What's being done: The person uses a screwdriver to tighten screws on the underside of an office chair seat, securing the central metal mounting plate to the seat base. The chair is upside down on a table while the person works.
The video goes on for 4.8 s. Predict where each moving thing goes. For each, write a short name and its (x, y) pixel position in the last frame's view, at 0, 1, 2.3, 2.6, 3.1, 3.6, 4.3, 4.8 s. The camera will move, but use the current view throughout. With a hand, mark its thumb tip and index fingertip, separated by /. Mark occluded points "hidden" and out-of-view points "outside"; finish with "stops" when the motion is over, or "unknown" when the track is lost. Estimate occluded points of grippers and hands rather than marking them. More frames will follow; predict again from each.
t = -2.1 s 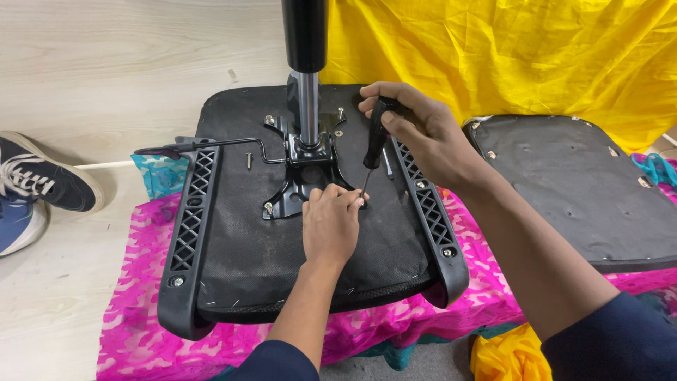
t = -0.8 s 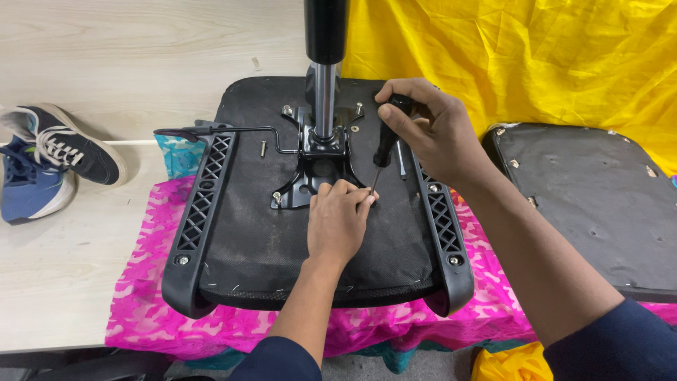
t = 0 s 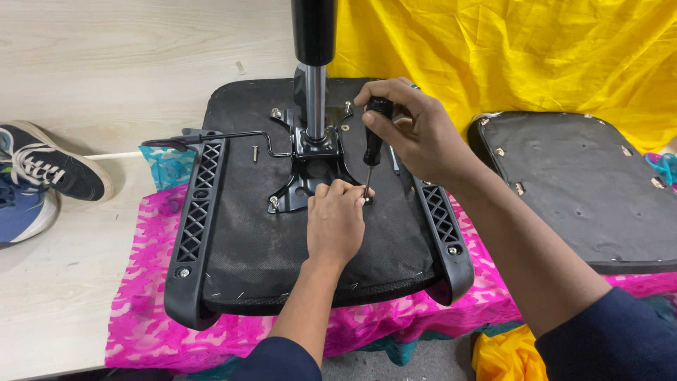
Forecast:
right hand: (366, 122)/(360, 102) (364, 121)/(359, 103) (373, 122)/(367, 108) (376, 125)/(366, 110) (373, 131)/(372, 111) (381, 125)/(375, 103) (382, 120)/(365, 93) (378, 127)/(360, 104)

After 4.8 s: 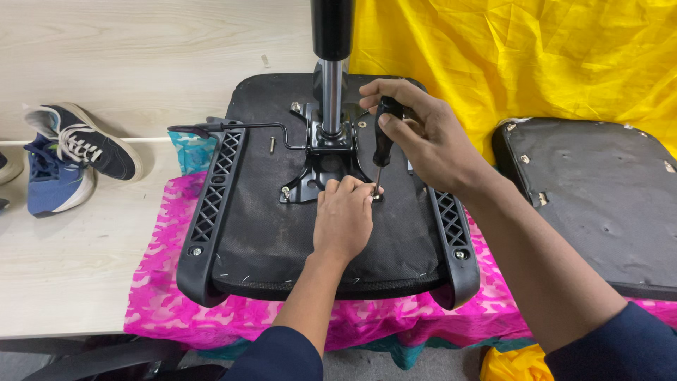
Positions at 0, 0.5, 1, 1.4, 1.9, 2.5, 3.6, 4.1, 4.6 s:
right hand: (384, 122)/(367, 98) (391, 117)/(376, 97) (394, 114)/(381, 95) (392, 116)/(383, 97) (391, 120)/(386, 100) (389, 115)/(381, 94) (385, 120)/(374, 91) (391, 112)/(379, 87) (377, 119)/(372, 97)

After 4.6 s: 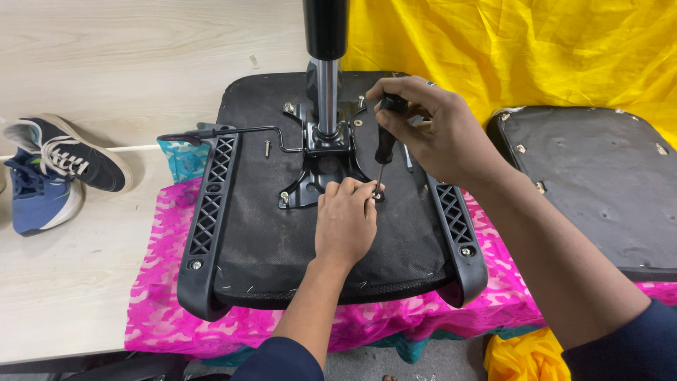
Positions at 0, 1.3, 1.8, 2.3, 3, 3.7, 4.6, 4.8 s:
black-handled screwdriver: (386, 143) (384, 145) (391, 145) (400, 160) (330, 177) (309, 179) (280, 148) (281, 145)
left hand: (371, 200)/(378, 186) (369, 199)/(374, 185) (370, 200)/(375, 186) (353, 209)/(359, 191) (285, 224)/(274, 207) (297, 229)/(294, 208) (290, 200)/(289, 193) (289, 201)/(288, 192)
right hand: (378, 121)/(371, 99) (376, 131)/(382, 114) (384, 130)/(395, 109) (397, 147)/(407, 127) (313, 152)/(323, 120) (298, 161)/(301, 121) (268, 117)/(276, 75) (270, 119)/(276, 81)

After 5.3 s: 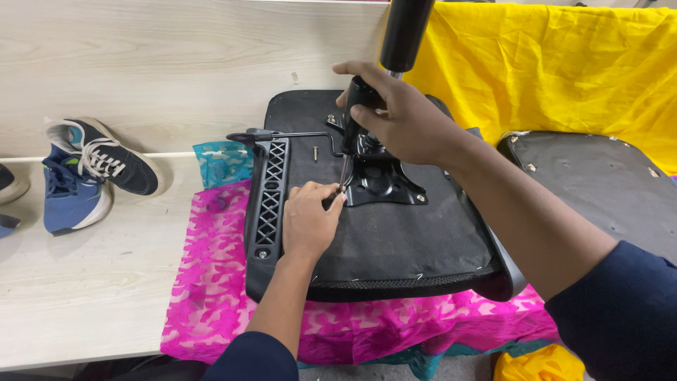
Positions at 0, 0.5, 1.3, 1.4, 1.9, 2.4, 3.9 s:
right hand: (350, 112)/(335, 69) (344, 109)/(332, 66) (344, 106)/(328, 82) (338, 110)/(331, 91) (345, 106)/(334, 94) (359, 98)/(338, 77) (338, 117)/(324, 97)

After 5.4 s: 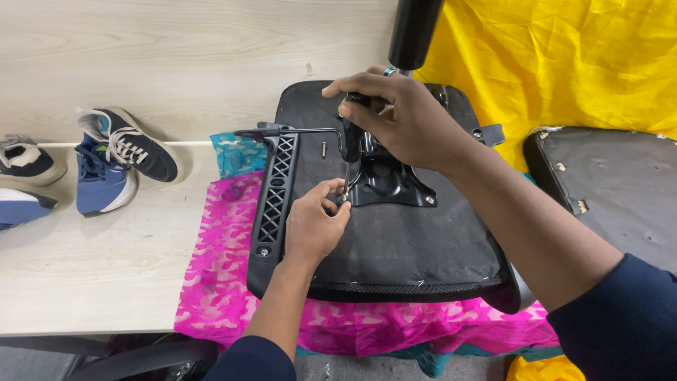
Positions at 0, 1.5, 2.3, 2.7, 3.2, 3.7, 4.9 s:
right hand: (342, 111)/(327, 94) (357, 103)/(332, 70) (346, 105)/(327, 77) (358, 105)/(339, 85) (343, 108)/(343, 107) (343, 104)/(344, 102) (346, 128)/(357, 120)

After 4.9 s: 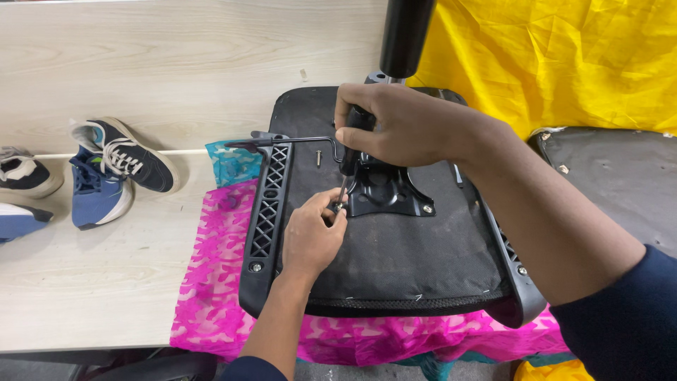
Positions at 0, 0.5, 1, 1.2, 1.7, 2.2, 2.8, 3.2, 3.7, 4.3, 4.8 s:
right hand: (338, 140)/(349, 130) (333, 135)/(332, 123) (332, 125)/(348, 127) (334, 124)/(349, 116) (342, 127)/(344, 121) (338, 129)/(345, 120) (366, 131)/(373, 115) (338, 139)/(340, 123) (347, 133)/(347, 117) (346, 132)/(362, 117) (352, 140)/(346, 115)

